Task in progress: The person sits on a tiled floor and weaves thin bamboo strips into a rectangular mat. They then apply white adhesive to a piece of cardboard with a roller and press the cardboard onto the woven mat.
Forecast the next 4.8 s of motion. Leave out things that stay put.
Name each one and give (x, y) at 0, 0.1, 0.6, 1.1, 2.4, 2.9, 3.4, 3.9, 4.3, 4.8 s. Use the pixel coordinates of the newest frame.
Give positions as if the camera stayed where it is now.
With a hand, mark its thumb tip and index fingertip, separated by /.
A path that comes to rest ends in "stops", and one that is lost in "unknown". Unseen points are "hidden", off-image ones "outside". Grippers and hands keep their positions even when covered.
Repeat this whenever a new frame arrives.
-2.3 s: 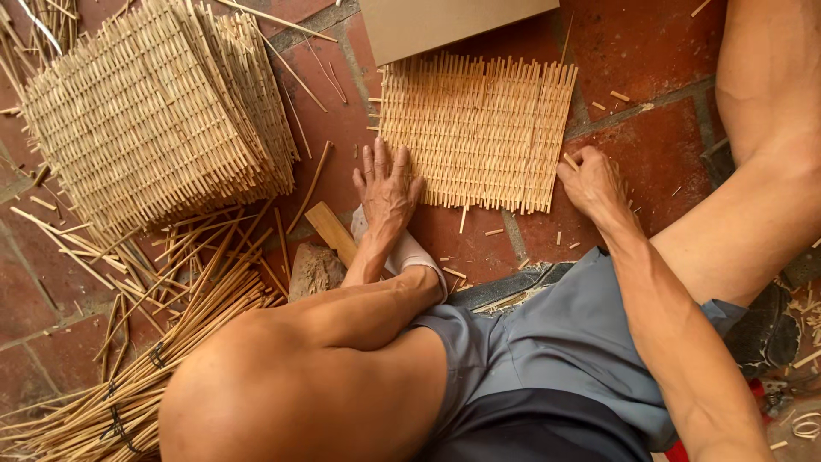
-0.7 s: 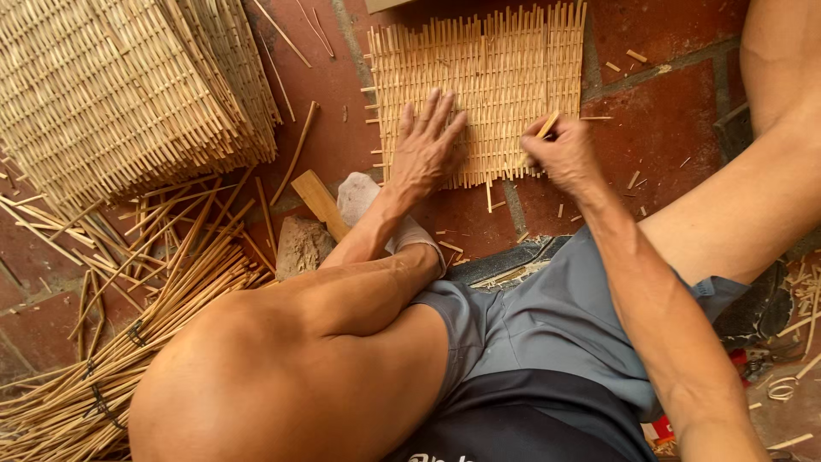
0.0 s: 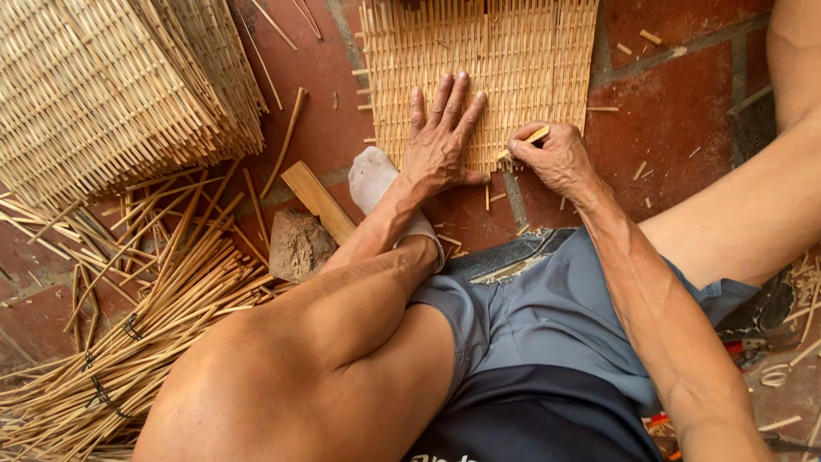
short flat bamboo stick: (527, 140) (526, 140) (524, 146) (573, 137) (557, 137) (564, 143) (549, 166) (564, 81) (569, 80) (565, 28)
left hand: (483, 187)/(480, 92) (483, 188)/(480, 90) (484, 191)/(479, 93) (488, 189)/(490, 101) (536, 154)/(545, 60) (536, 155)/(545, 62) (539, 153)/(546, 62) (539, 130)/(534, 74) (542, 129)/(535, 76) (544, 130)/(550, 68)
right hand: (510, 146)/(511, 145) (508, 148)/(509, 148) (507, 146)/(507, 147) (567, 140)/(564, 144) (547, 154)/(554, 156) (551, 156)/(553, 159) (548, 177)/(547, 173) (554, 77)/(564, 96) (557, 88)/(558, 100) (561, 16)/(561, 34)

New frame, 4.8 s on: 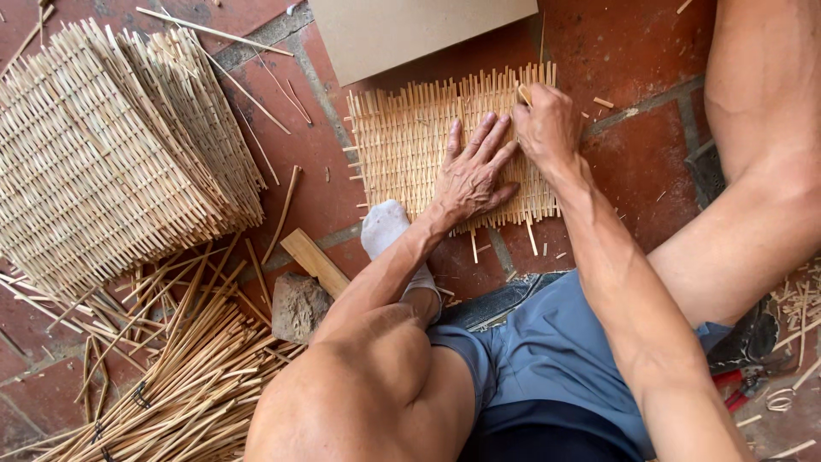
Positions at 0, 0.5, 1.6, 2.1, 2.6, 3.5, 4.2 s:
short flat bamboo stick: (527, 99) (555, 75) (647, 90) stops
left hand: (518, 188)/(517, 135) (520, 186)/(527, 146) (410, 242)/(397, 213) (404, 235)/(393, 214) stops
right hand: (520, 94)/(522, 109) (535, 44)/(538, 26) outside outside outside outside outside

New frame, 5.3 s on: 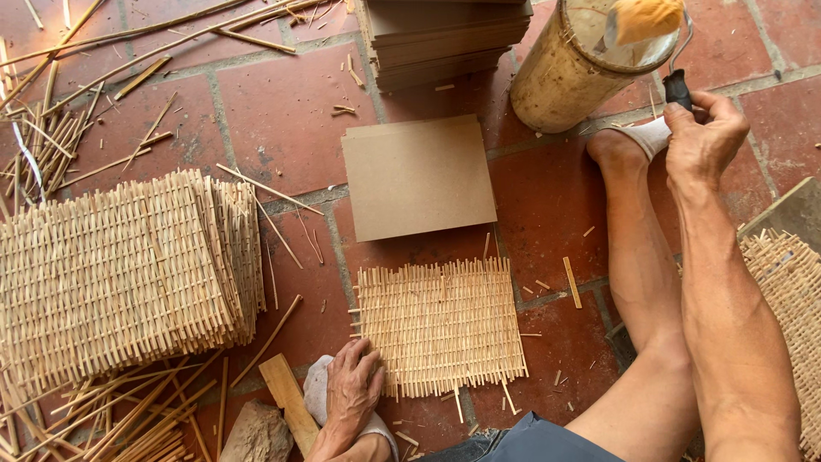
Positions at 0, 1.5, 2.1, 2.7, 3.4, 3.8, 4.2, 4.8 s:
small paint roller with black handle: (680, 51) (416, 156) (424, 184) (422, 199) (383, 161) (492, 177) (505, 231) (412, 205)
right hand: (671, 111)/(685, 93) (460, 165)/(450, 147) (465, 190)/(458, 179) (464, 202)/(454, 191) (398, 194)/(409, 195) (496, 207)/(502, 210) (513, 260)/(515, 254) (427, 238)/(430, 231)

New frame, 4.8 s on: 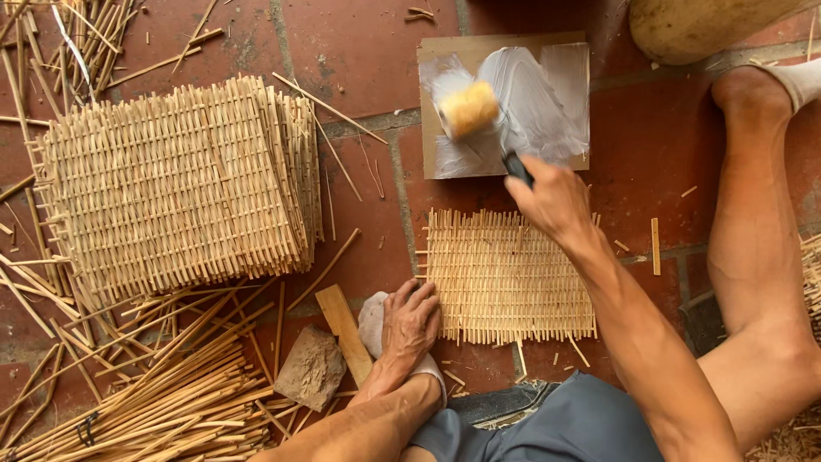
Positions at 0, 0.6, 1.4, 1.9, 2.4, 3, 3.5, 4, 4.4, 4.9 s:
small paint roller with black handle: (502, 141) (458, 121) (505, 144) (660, 127) (504, 88) (573, 60) (606, 18) (542, 30) outside hidden
left hand: (436, 312)/(436, 297) (436, 311)/(434, 295) (443, 316)/(444, 300) (442, 313)/(443, 301) (440, 312)/(440, 299) (439, 312)/(440, 300) (440, 311)/(439, 299) (438, 311)/(438, 300) (438, 311)/(439, 298) (465, 322)/(462, 283)
right hand: (515, 183)/(517, 175) (471, 170)/(478, 176) (550, 156)/(544, 147) (709, 148)/(708, 121) (546, 100)/(533, 83) (614, 76)/(609, 49) (653, 34)/(643, 16) (585, 40)/(578, 22) (620, 26)/outside unknown

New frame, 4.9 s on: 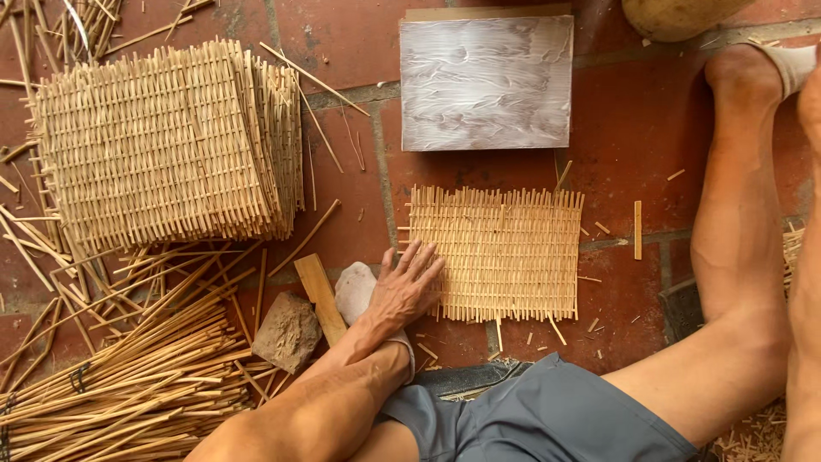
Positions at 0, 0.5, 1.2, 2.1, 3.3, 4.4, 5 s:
brown cardboard sheet: (486, 83) (486, 83) (486, 83) (491, 83) (508, 101) (485, 268) (492, 238)
left hand: (439, 296)/(437, 257) (441, 282)/(430, 241) (382, 156)/(378, 149) (367, 73)/(390, 94) (354, 90)/(396, 103) (403, 273)/(396, 250) (429, 246)/(422, 221)

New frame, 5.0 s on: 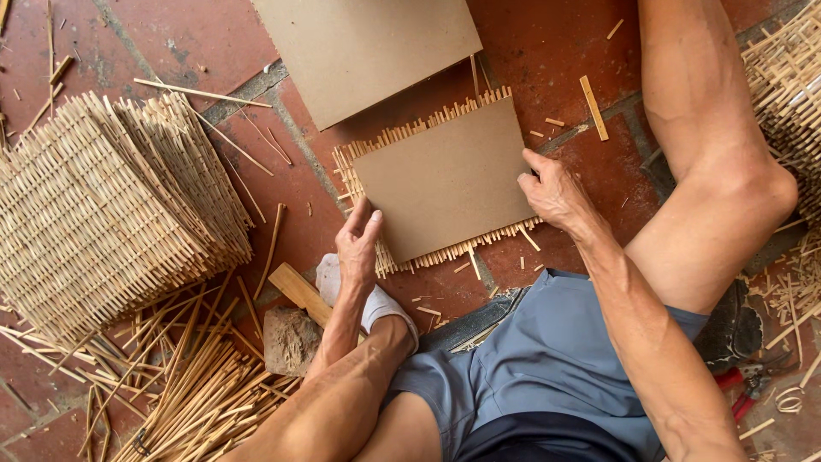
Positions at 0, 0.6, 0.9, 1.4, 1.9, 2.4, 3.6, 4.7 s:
left hand: (378, 215)/(365, 192) (382, 223)/(360, 188) (382, 222)/(361, 188) (384, 222)/(364, 188) (382, 227)/(364, 187) (377, 228)/(361, 191) (369, 261)/(369, 246) (370, 261)/(364, 258)
right hand: (526, 175)/(531, 150) (526, 182)/(529, 152) (530, 184)/(529, 156) (535, 179)/(531, 153) (541, 157)/(534, 139) (537, 168)/(538, 141) (527, 201)/(540, 190) (413, 224)/(417, 209)

